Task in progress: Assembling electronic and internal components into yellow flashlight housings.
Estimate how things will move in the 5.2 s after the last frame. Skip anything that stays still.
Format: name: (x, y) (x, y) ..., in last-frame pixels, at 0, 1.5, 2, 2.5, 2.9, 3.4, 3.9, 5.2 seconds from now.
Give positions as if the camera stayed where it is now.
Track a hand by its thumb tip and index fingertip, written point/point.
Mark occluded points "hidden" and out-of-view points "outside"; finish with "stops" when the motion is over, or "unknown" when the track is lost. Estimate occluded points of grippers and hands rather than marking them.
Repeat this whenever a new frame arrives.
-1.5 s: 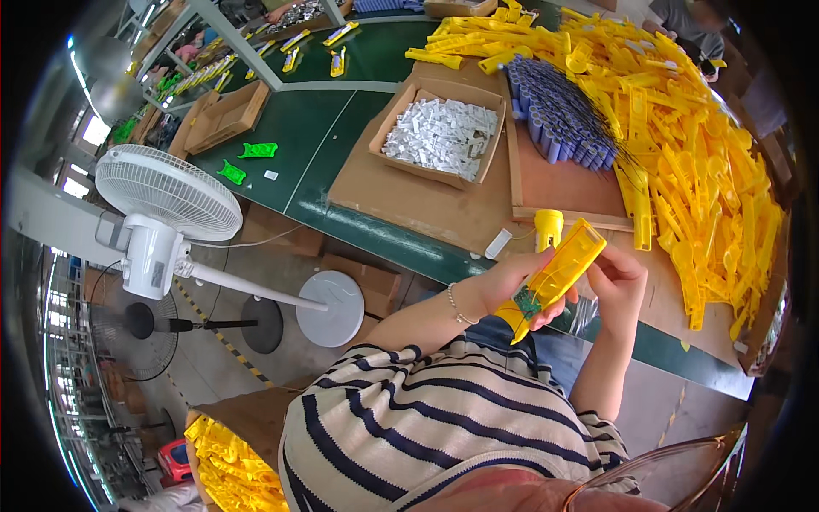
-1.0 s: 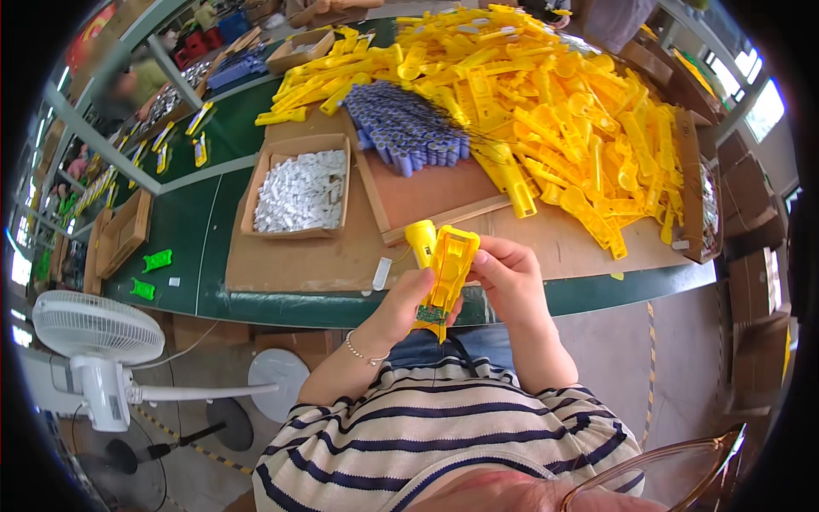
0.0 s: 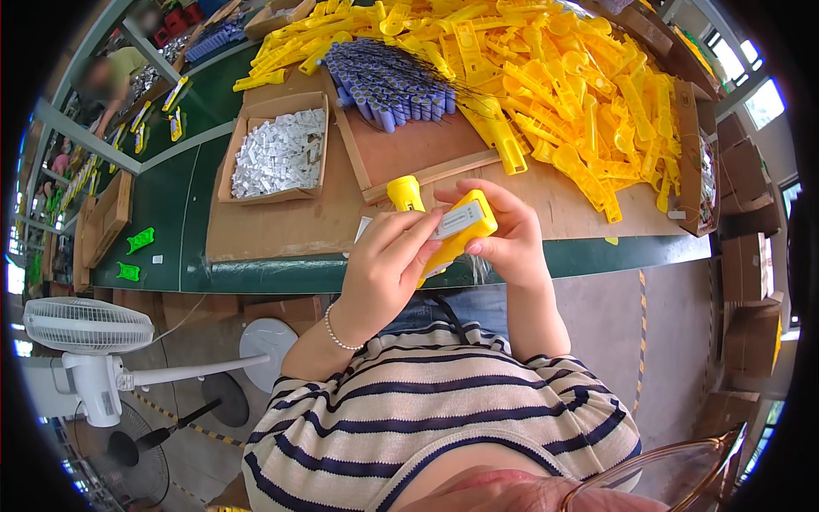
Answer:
yellow flashlight housing half with circuit board: (453, 236) (414, 210) (405, 205) (393, 201) (359, 209) (367, 203) (377, 202) (400, 211)
blue cylindrical battery with wires: hidden hidden hidden hidden hidden (457, 115) (510, 133) (404, 209)
white wired light module: (457, 219) (408, 174) (393, 166) (375, 158) (339, 160) (351, 153) (360, 156) (392, 163)
left hand: (436, 244)/(438, 213) (418, 237)/(416, 194) (405, 231)/(409, 190) (408, 225)/(369, 168) (372, 224)/(336, 166) (373, 223)/(347, 160) (388, 223)/(355, 162) (412, 248)/(378, 172)
right hand: (468, 252)/(460, 179) (428, 234)/(444, 200) (426, 235)/(432, 225) (419, 247)/(423, 246) (453, 140)/(455, 136) (445, 119)/(461, 113) (497, 143)/(502, 126) (401, 206)/(418, 180)

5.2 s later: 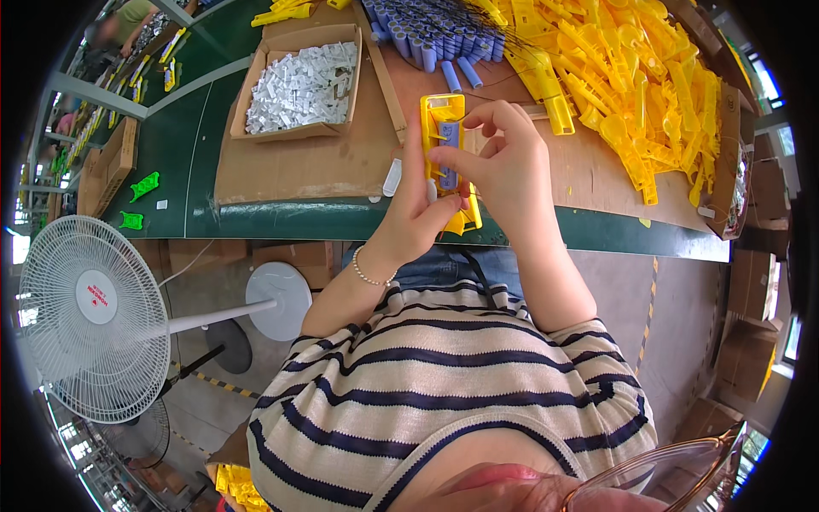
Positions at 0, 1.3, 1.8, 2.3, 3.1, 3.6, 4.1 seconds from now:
yellow flashlight housing half with circuit board: (444, 156) (317, 190) (349, 171) (417, 171) (389, 180) (348, 131) (216, 62)
blue cylindrical battery with wires: (448, 155) (311, 178) (353, 168) (426, 183) (422, 182) (365, 155) (218, 65)
small white plastic clip: hidden hidden (380, 120) (430, 143) hidden hidden hidden
white wired light module: (439, 102) (286, 151) (328, 131) (418, 130) (395, 165) (383, 185) hidden
left hand: (454, 199)/(422, 110) (314, 192)/(312, 171) (357, 188)/(345, 162) (430, 209)/(406, 168) (288, 176)/(397, 155) (356, 148)/(345, 116) (219, 59)/(219, 60)
right hand: (446, 150)/(467, 124) (348, 71)/(343, 71) (388, 121)/(381, 110) (438, 146)/(440, 138) (463, 178)/(446, 148) (400, 188)/(405, 143) (537, 65)/(537, 52)

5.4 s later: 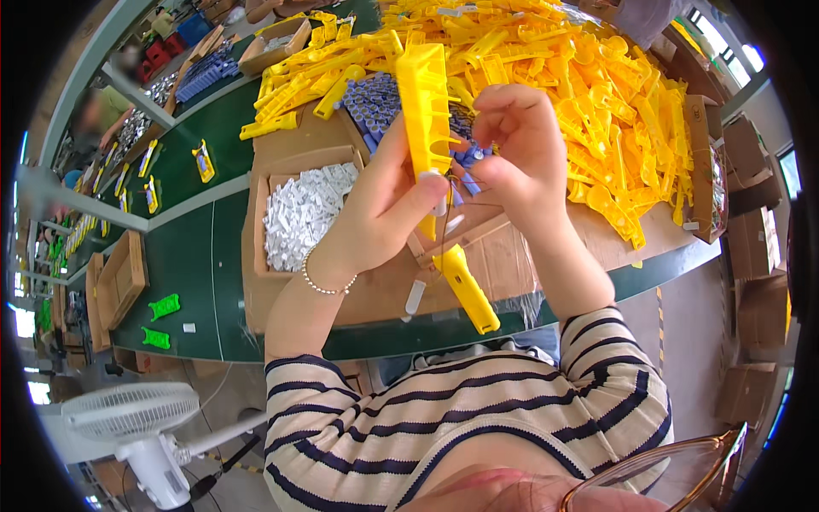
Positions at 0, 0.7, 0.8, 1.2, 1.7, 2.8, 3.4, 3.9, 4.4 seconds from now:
yellow flashlight housing half with circuit board: (426, 128) (421, 243) (402, 246) (475, 263) (513, 290) (487, 286) (453, 278) (432, 283) (427, 286)
blue cylindrical battery with wires: (467, 181) (467, 181) (467, 181) (467, 181) (467, 181) (467, 181) (467, 181) (466, 178) (498, 207)
white wired light module: hidden (506, 311) (541, 308) (606, 322) (555, 283) (481, 244) (436, 233) (413, 235) (407, 240)
left hand: (446, 177)/(437, 106) (432, 291)/(427, 195) (421, 289)/(411, 204) (464, 298)/(478, 246) (493, 319)/(508, 269) (478, 303)/(494, 277) (457, 294)/(448, 256) (439, 300)/(418, 255) (439, 303)/(417, 258)
right hand: (454, 187)/(457, 117) (486, 319)/(477, 305) (518, 309)/(521, 293) (589, 342)/(591, 318) (568, 291)/(562, 275) (523, 287)/(525, 272) (480, 318)/(489, 321) (477, 192)/(466, 185) (490, 223)/(486, 199)

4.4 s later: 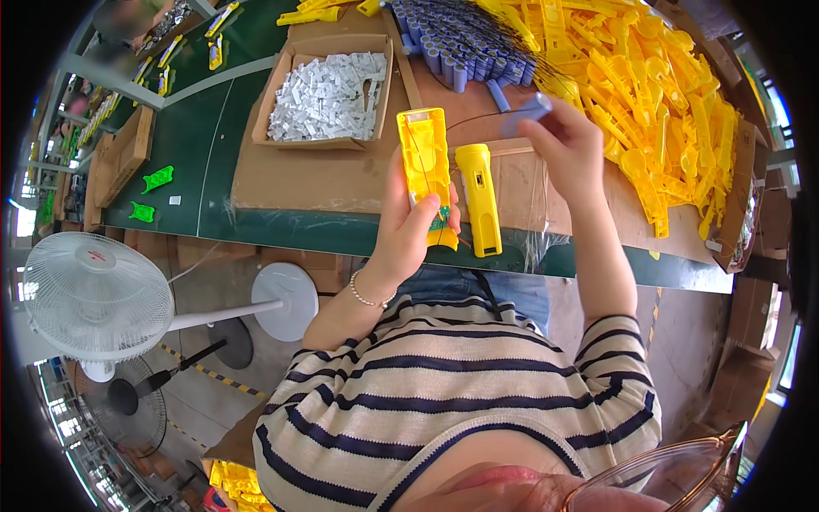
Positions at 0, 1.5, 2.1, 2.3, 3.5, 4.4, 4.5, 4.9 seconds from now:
yellow flashlight housing half with circuit board: (427, 173) (461, 201) (357, 199) (344, 201) (454, 210) (400, 130) (363, 101) (243, 57)
blue cylindrical battery with wires: (526, 115) (465, 196) (345, 187) (331, 190) (460, 213) (413, 159) (373, 123) (244, 60)
white wired light module: (417, 116) (465, 143) (337, 151) (322, 156) hidden (423, 197) (390, 159) hidden
left hand: (437, 195)/(425, 141) (458, 220)/(462, 172) (357, 207)/(354, 185) (346, 208)/(341, 189) (463, 241)/(450, 199) (422, 164)/(420, 137) (378, 125)/(377, 105) (246, 57)/(248, 59)
right hand: (514, 129)/(515, 105) (457, 190)/(455, 170) (374, 78)/(369, 77) (373, 78)/(370, 80) (485, 170)/(486, 149) (438, 191)/(447, 150) (424, 168)/(445, 105) outside

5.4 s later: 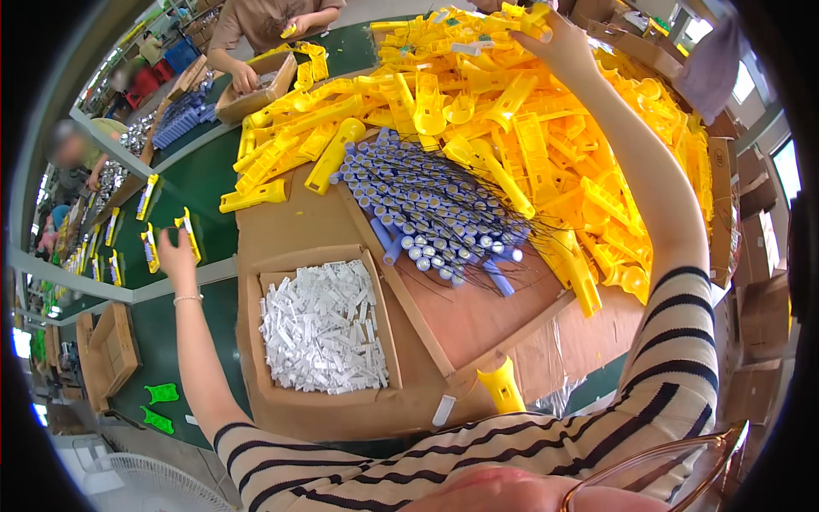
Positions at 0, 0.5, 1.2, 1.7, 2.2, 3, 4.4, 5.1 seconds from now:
yellow flashlight housing half with circuit board: (522, 20) (562, 422) (534, 465) (491, 483) (500, 432) (521, 427) (533, 433) (489, 419)
white wired light module: hidden hidden hidden (501, 475) (590, 478) (556, 437) (544, 402) (476, 392)
left hand: (183, 229)/(166, 229) (558, 444)/(566, 381) (544, 493)/(546, 411) (501, 508)/(508, 432) (505, 449)/(506, 407) (527, 444)/(522, 404) (523, 442)/(545, 423) (486, 430)/(485, 391)
right hand: (516, 36)/(529, 17) (579, 498)/(544, 358) (492, 448)/(486, 404) (511, 473)/(479, 467) (592, 488)/(590, 469) (573, 434)/(566, 424) (566, 411)/(556, 398) (509, 441)/(521, 445)

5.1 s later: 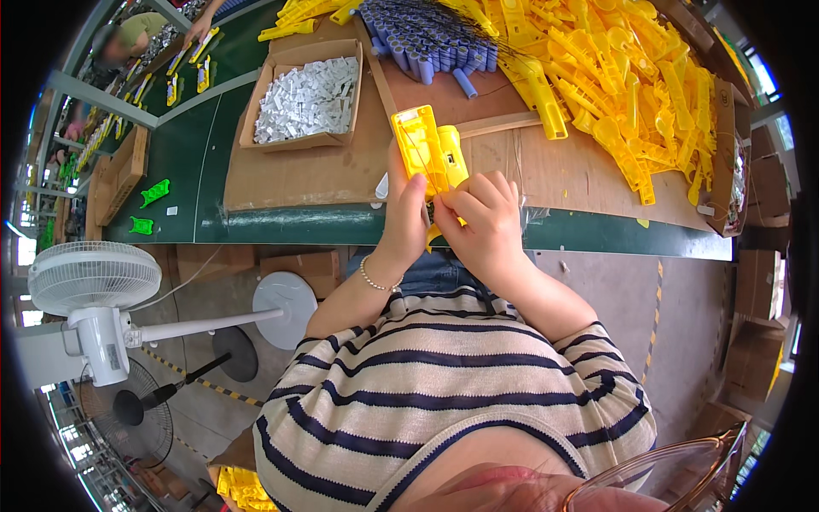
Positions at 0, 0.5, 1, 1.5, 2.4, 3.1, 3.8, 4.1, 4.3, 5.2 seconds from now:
yellow flashlight housing half with circuit board: (420, 160) (399, 163) (409, 164) (440, 176) (432, 186) (328, 206) (335, 190) (359, 178) (390, 172) (426, 181)
blue cylindrical battery with wires: (463, 83) (463, 81) (503, 103) (452, 181) (432, 177) (315, 192) (324, 178) (354, 180) (388, 173) (432, 193)
small white plastic clip: hidden hidden hidden hidden hidden hidden (370, 95) (424, 128) (424, 151) (475, 122)
white wired light module: (408, 115) (382, 111) (397, 113) (436, 130) (430, 127) (305, 166) (313, 149) (338, 138) (368, 128) (415, 139)
left hand: (414, 169)/(423, 136) (409, 174)/(386, 122) (421, 180)/(403, 125) (457, 208)/(431, 136) (432, 194)/(438, 141) (332, 208)/(328, 186) (343, 194)/(335, 175) (376, 193)/(360, 152) (413, 195)/(404, 146) (445, 208)/(424, 165)
right hand: (441, 206)/(453, 212) (477, 88)/(478, 82) (519, 116)/(523, 97) (462, 179)/(462, 154) (421, 169)/(442, 107) (345, 85)/(344, 86) (377, 95)/(368, 89) (443, 110)/(426, 120) (442, 126)/(427, 146) (487, 116)/(467, 119)

